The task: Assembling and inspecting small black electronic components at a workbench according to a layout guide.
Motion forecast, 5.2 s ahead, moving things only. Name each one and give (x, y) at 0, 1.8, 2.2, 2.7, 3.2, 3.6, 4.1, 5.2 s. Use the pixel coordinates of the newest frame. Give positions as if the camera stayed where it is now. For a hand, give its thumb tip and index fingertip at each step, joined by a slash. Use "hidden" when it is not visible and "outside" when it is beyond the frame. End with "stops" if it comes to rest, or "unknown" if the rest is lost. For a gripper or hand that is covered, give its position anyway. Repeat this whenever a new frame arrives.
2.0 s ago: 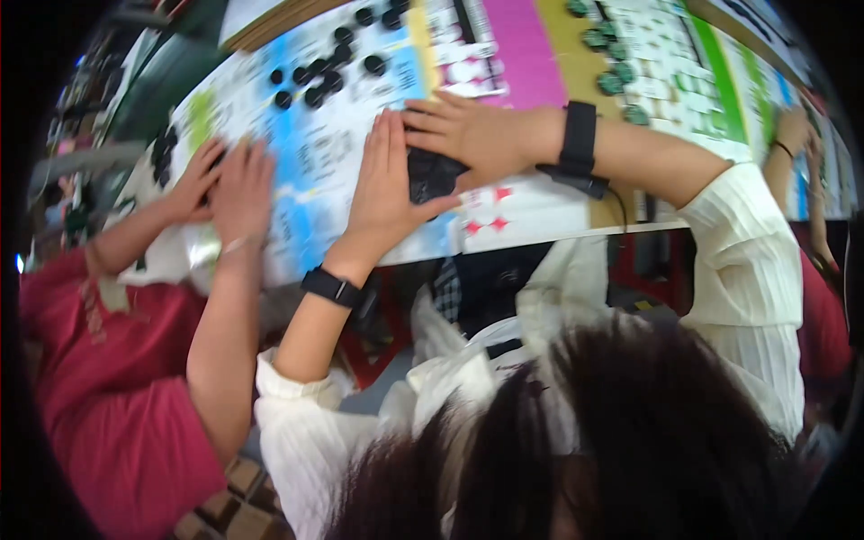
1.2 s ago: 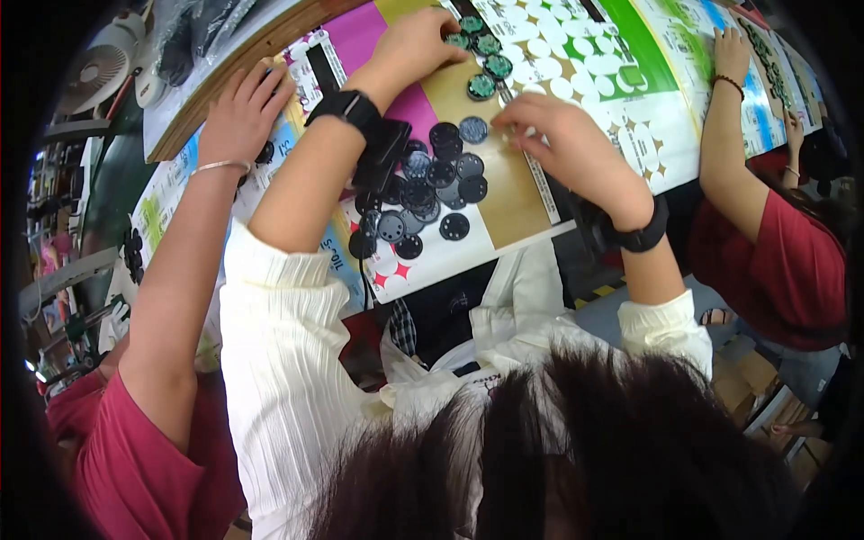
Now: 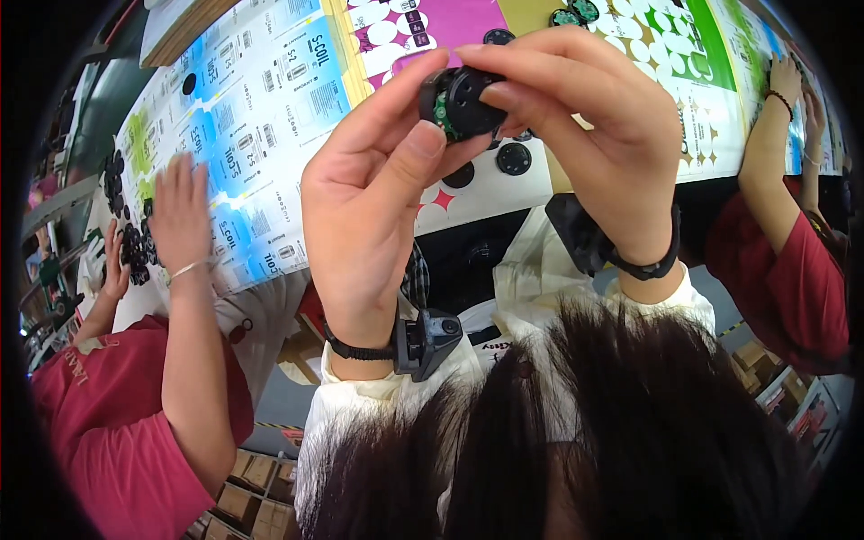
black round housing with green circuit board: (437, 104) (439, 136) (424, 127) (323, 110) (256, 107) stops
black round cover with holes: (475, 103) (455, 160) (430, 136) (326, 116) (258, 111) stops
black round housing with green circuit board: hidden hidden (569, 22) (569, 22) (569, 23) (554, 37) (515, 76) (449, 124)
black round cover with holes: hidden hidden hidden (440, 105) (644, 111) (638, 91) (552, 82) (501, 122)
left hand: (423, 117)/(431, 57) (420, 163)/(423, 107) (388, 126)/(397, 96) (294, 101)/(290, 60) (557, 32)/(554, 12) (563, 24)/(566, 6) (511, 84)/(501, 48) (455, 121)/(459, 83)
right hand: (503, 99)/(469, 51) (462, 164)/(434, 104) (467, 117)/(446, 90) (446, 97)/(430, 78) (633, 129)/(637, 103) (654, 96)/(650, 76) (565, 100)/(548, 30) (519, 135)/(502, 73)

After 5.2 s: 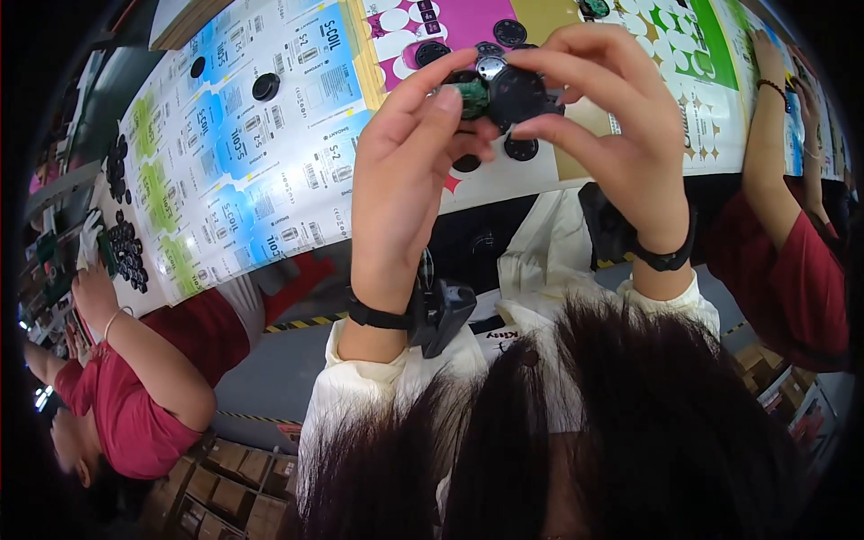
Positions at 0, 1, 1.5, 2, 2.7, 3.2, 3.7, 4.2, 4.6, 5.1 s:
black round housing with green circuit board: (466, 96) (466, 117) (468, 123) (439, 123) (419, 152) (415, 137) (424, 169) (436, 223) (415, 161) (438, 158)
black round cover with holes: (516, 97) (497, 124) (500, 132) (455, 128) (433, 145) (433, 126) (443, 151) (454, 196) (430, 145) (452, 150)
left hand: (470, 96)/(473, 63) (463, 138)/(460, 73) (458, 147)/(466, 80) (458, 144)/(445, 111) (430, 152)/(427, 114) (428, 131)/(433, 97) (431, 167)/(436, 135) (450, 209)/(462, 167) (437, 158)/(439, 119) (440, 151)/(440, 132)
right hand: (532, 113)/(518, 50) (517, 158)/(491, 76) (521, 164)/(503, 87) (495, 146)/(466, 106) (445, 135)/(422, 122) (449, 115)/(434, 101) (469, 140)/(441, 116) (480, 193)/(450, 149) (445, 156)/(420, 108) (443, 155)/(427, 123)

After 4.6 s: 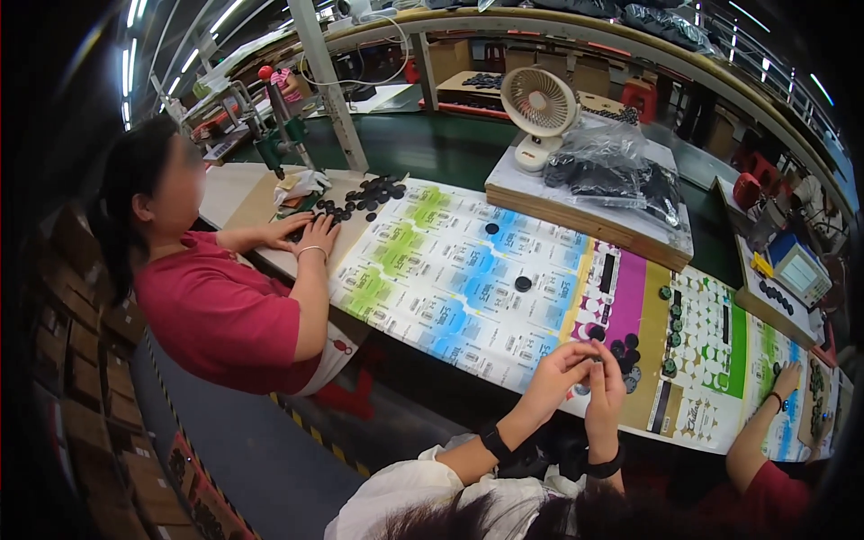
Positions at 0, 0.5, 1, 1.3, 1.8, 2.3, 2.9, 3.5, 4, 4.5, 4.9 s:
black round housing with green circuit board: (594, 358) (595, 366) (487, 287) (491, 291) (495, 293) stops
black round cover with holes: (595, 359) (596, 370) (486, 290) (489, 292) (493, 295) stops
black round housing with green circuit board: hidden hidden hidden hidden hidden hidden (632, 330) (480, 245) hidden hidden hidden
black round cover with holes: hidden hidden (598, 330) (598, 330) (601, 330) (681, 396) (665, 345) hidden hidden hidden hidden
left hand: (593, 366)/(601, 353) (588, 368)/(591, 362) (497, 297)/(498, 281) (497, 316)/(505, 288) (590, 306)/(597, 286) (666, 342)/(674, 343) (644, 335)/(646, 332) (480, 232)/(489, 230) (488, 254)/(493, 251) stops
right hand: (597, 366)/(596, 346) (594, 367)/(593, 354) (625, 356)/(636, 328) (613, 339)/(613, 323) (600, 340)/(601, 323) (671, 402)/(675, 390) (674, 351)/(671, 339) (674, 163)/(668, 169) (565, 95)/(576, 98) (554, 91)/(558, 89) (551, 85)/(563, 100)

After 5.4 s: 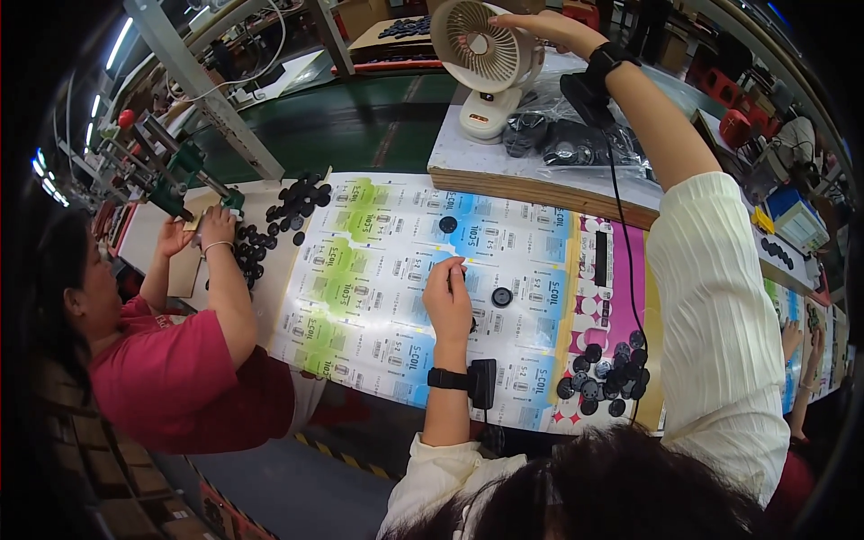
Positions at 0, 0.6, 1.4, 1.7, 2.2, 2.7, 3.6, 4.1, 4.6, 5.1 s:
black round housing with green circuit board: hidden hidden (647, 399) (644, 398) (627, 394) (639, 388) (648, 400) (645, 401) (650, 401) (641, 397)
black round cover with holes: hidden (618, 85) (673, 403) (665, 402) (647, 405) (662, 396) (656, 408) (654, 408) (651, 410) (641, 401)
small white desk fan: (486, 47) (507, 60) hidden hidden hidden hidden hidden hidden hidden hidden
left hand: (455, 268)/(460, 261) (452, 265)/(458, 259) (640, 392)/(646, 376) (644, 397)/(645, 384) (635, 390)/(633, 382) (624, 382)/(631, 359) (636, 413)/(639, 366) (635, 412)/(636, 370) (635, 402)/(642, 378) (629, 397)/(637, 382)
right hand: (497, 31)/(523, 38) (590, 43)/(578, 53) (668, 399)/(667, 373) (659, 401)/(658, 383) (648, 403)/(645, 385) (638, 404)/(662, 378) (640, 416)/(666, 389) (641, 420)/(668, 392) (643, 408)/(666, 379) (637, 397)/(634, 380)

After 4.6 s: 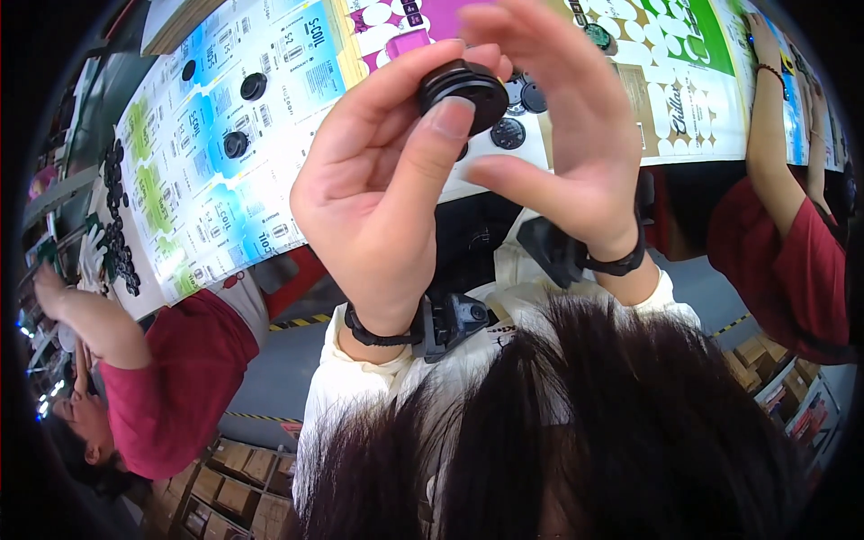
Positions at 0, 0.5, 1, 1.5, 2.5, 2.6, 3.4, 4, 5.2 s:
black round housing with green circuit board: (456, 81) (468, 88) (457, 78) (278, 104) stops
black round cover with holes: (475, 103) (471, 96) (461, 90) (280, 108) stops
black round housing with green circuit board: (599, 38) (599, 38) (599, 38) (599, 38) (613, 51) (608, 46) (525, 38) (537, 27) (556, 34)
black round cover with holes: hidden hidden hidden (501, 27) (697, 88) (691, 82) (587, 27) (566, 56) (564, 60)
left hand: (448, 104)/(448, 48) (463, 100)/(458, 64) (435, 82)/(450, 54) (303, 108)/(278, 92) (599, 61)/(603, 41) (598, 66)/(603, 47) (551, 28)/(563, 36) (534, 31)/(529, 7) (542, 56)/(544, 10)
right hand: (484, 110)/(494, 15) (486, 95)/(468, 66) (487, 80)/(469, 72) (498, 42)/(488, 19) (689, 88)/(679, 69) (686, 89)/(675, 68) (585, 68)/(597, 4) (563, 109)/(573, 11) (546, 100)/(552, 6)

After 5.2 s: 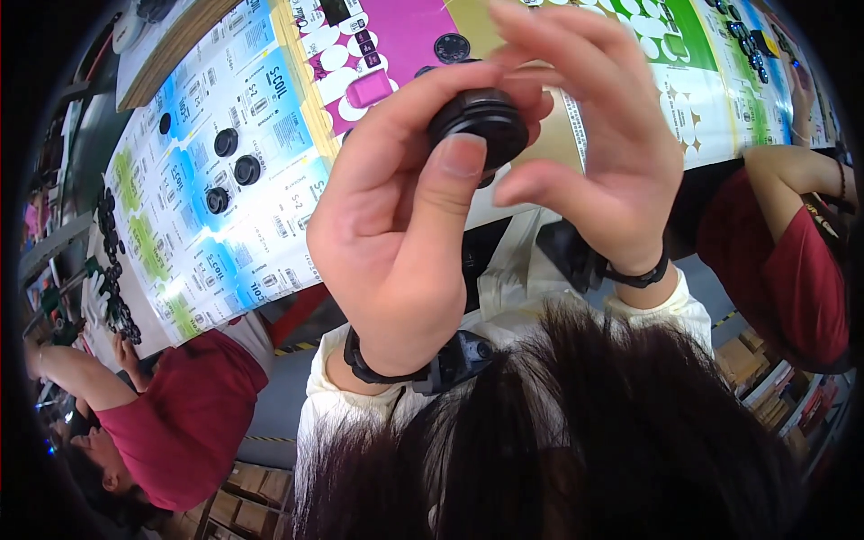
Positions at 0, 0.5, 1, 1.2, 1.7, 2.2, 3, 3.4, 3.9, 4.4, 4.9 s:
black round housing with green circuit board: (473, 111) (457, 106) (331, 85) (318, 87) (287, 92) (256, 100) stops
black round cover with holes: (487, 136) (459, 120) (333, 94) (321, 95) (289, 98) (258, 102) stops
black round housing with green circuit board: outside outside outside outside outside outside (540, 48) (526, 58) (528, 61) (517, 61) (513, 81)
black round cover with holes: (452, 49) (452, 49) (452, 49) (452, 49) outside hidden (690, 29) (620, 55) (602, 60) (595, 46) (574, 52)
left hand: (463, 136)/(471, 62) (454, 125)/(460, 76) (326, 82)/(342, 51) (259, 125)/(250, 97) outside outside (512, 52)/(532, 16) (499, 64)/(525, 35) (509, 64)/(528, 34) (525, 77)/(523, 34) (503, 102)/(508, 52)
right hand: (485, 166)/(478, 57) (466, 145)/(462, 75) (525, 77)/(515, 25) (493, 42)/(463, 24) (449, 57)/(428, 47) (643, 33)/outside (560, 123)/(588, 13) (547, 148)/(568, 20) (548, 154)/(572, 20) (538, 128)/(559, 32) (519, 110)/(484, 60)

